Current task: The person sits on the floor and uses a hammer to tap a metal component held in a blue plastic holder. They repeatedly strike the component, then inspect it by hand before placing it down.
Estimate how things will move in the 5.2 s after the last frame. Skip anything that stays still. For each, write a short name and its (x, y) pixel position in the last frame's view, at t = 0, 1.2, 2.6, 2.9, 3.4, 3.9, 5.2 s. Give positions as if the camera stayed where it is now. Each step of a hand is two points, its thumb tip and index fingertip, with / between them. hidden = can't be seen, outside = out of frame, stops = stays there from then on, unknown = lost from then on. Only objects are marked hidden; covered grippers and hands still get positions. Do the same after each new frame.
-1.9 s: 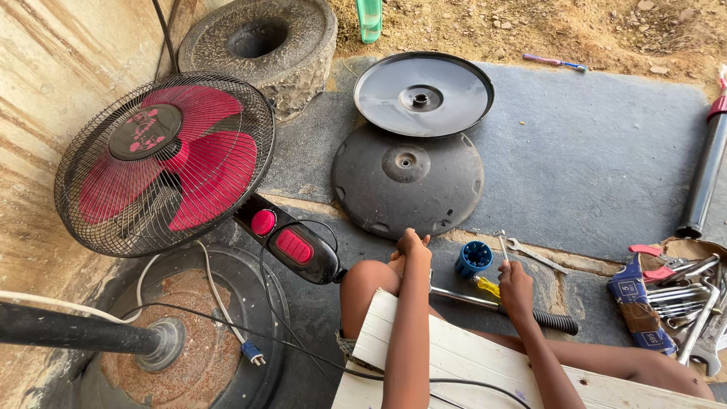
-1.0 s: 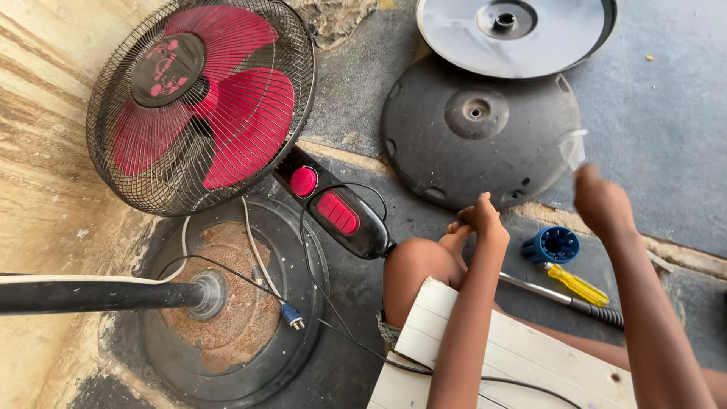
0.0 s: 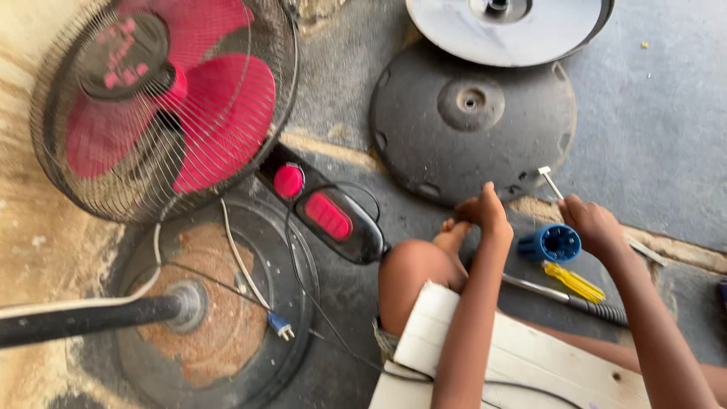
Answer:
small T-shaped metal hammer tool: (553, 185) (692, 236) (598, 221) (603, 224) (598, 228) (600, 221) (631, 206)
left hand: (490, 178)/(469, 195) (476, 179)/(464, 187) (477, 196)/(466, 182) (474, 187)/(465, 192) (472, 187)/(460, 198) (469, 189)/(456, 199) (469, 208)/(475, 193)
right hand: (560, 191)/(571, 197) (671, 248)/(679, 242) (614, 250)/(612, 251) (621, 250)/(621, 256) (604, 249)/(615, 259) (621, 250)/(617, 254) (643, 234)/(636, 234)

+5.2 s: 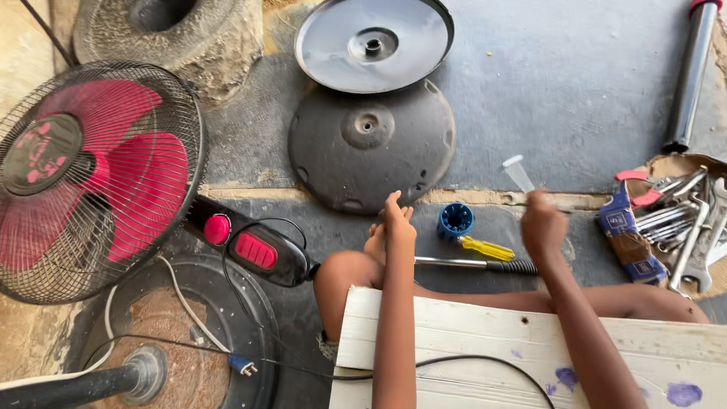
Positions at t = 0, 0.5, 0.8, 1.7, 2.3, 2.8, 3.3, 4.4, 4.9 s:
small T-shaped metal hammer tool: (520, 176) (497, 191) (493, 206) (523, 191) (542, 183) (501, 190) (526, 191) (503, 189) (521, 182)
left hand: (400, 214)/(402, 200) (405, 200)/(400, 189) (396, 208)/(396, 201) (390, 200)/(392, 205) (389, 210)/(385, 204) (389, 202)/(394, 203) (392, 203)/(392, 203) (384, 206)/(389, 203) (389, 209)/(403, 191)
right hand: (536, 196)/(532, 198) (520, 213)/(521, 217) (505, 214)/(513, 223) (522, 204)/(526, 206) (525, 205)/(525, 212) (515, 212)/(519, 218) (521, 210)/(524, 216) (513, 212)/(518, 213) (527, 200)/(525, 211)

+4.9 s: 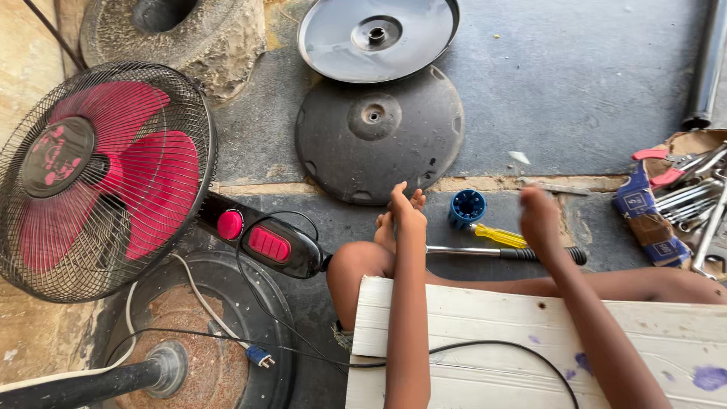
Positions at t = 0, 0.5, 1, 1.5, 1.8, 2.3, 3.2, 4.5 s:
small T-shaped metal hammer tool: (524, 172) (511, 190) (522, 169) (559, 166) (548, 183) (544, 184) (534, 189) (553, 179)
left hand: (392, 207)/(405, 188) (386, 216)/(403, 200) (387, 216)/(404, 202) (402, 192)/(399, 206) (402, 191)/(398, 206) (403, 191)/(396, 211) (402, 193)/(398, 208) (404, 188)/(401, 200)
right hand: (531, 190)/(529, 201) (521, 200)/(511, 212) (528, 187)/(528, 200) (567, 183)/(552, 199) (552, 195)/(548, 211) (544, 201)/(551, 211) (541, 204)/(545, 215) (551, 197)/(556, 210)

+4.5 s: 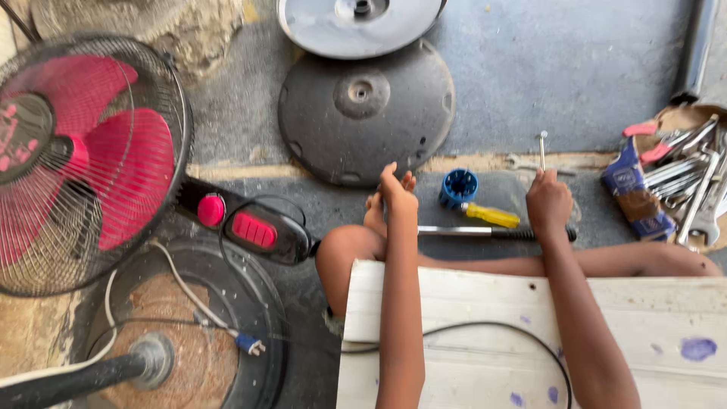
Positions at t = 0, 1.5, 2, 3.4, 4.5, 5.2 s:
small T-shaped metal hammer tool: (542, 153) (545, 161) (550, 155) (556, 118) (515, 151) (479, 171)
left hand: (392, 163)/(389, 176) (392, 163)/(392, 175) (394, 162)/(389, 179) (375, 177)/(380, 185) (391, 165)/(390, 175) (385, 174)/(396, 177)
right hand: (539, 171)/(544, 184) (546, 174)/(551, 186) (547, 173)/(553, 184) (555, 139)/(548, 153) (521, 169)/(524, 177) (490, 184)/(497, 187)

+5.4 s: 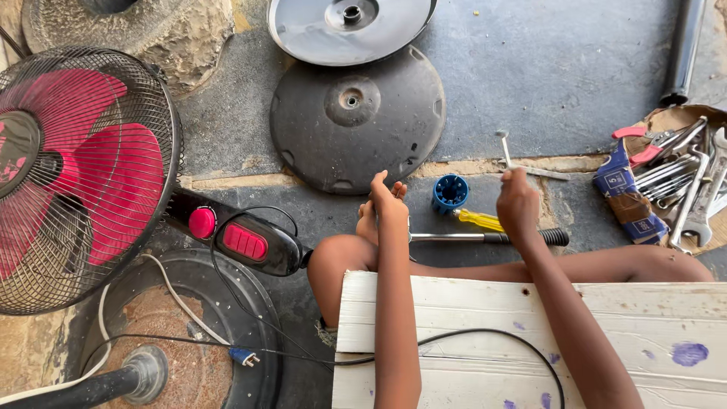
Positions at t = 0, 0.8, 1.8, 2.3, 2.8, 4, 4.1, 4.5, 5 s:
small T-shaped metal hammer tool: (505, 151) (506, 167) (491, 158) (481, 177) (480, 170) (533, 147) (485, 169) (482, 178) (492, 147)
right hand: (504, 175)/(506, 181) (510, 178)/(515, 187) (495, 177)/(501, 189) (487, 193)/(495, 201) (484, 189)/(491, 198) (525, 178)/(522, 186) (498, 185)/(501, 194) (492, 188)/(499, 198) (504, 172)/(506, 178)

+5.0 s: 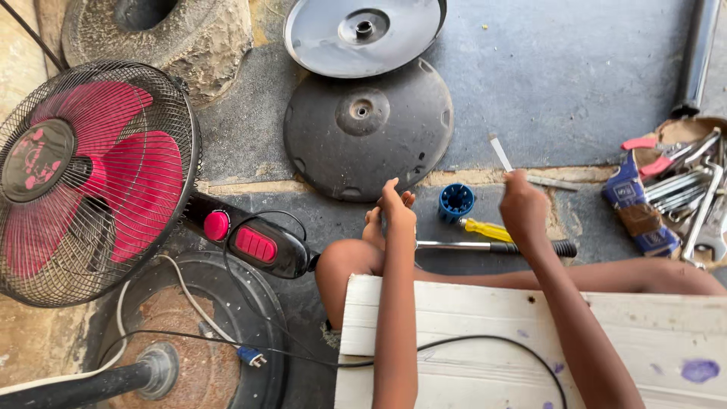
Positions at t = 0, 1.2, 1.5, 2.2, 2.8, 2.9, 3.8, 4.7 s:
small T-shaped metal hammer tool: (501, 155) (477, 160) (478, 176) (524, 157) (477, 182) (480, 162) (508, 159) (511, 166)
right hand: (513, 180)/(515, 186) (493, 178)/(496, 191) (500, 179)/(502, 200) (523, 189)/(524, 195) (496, 188)/(502, 191) (496, 187)/(500, 191) (510, 189)/(510, 194) (497, 191)/(496, 202)

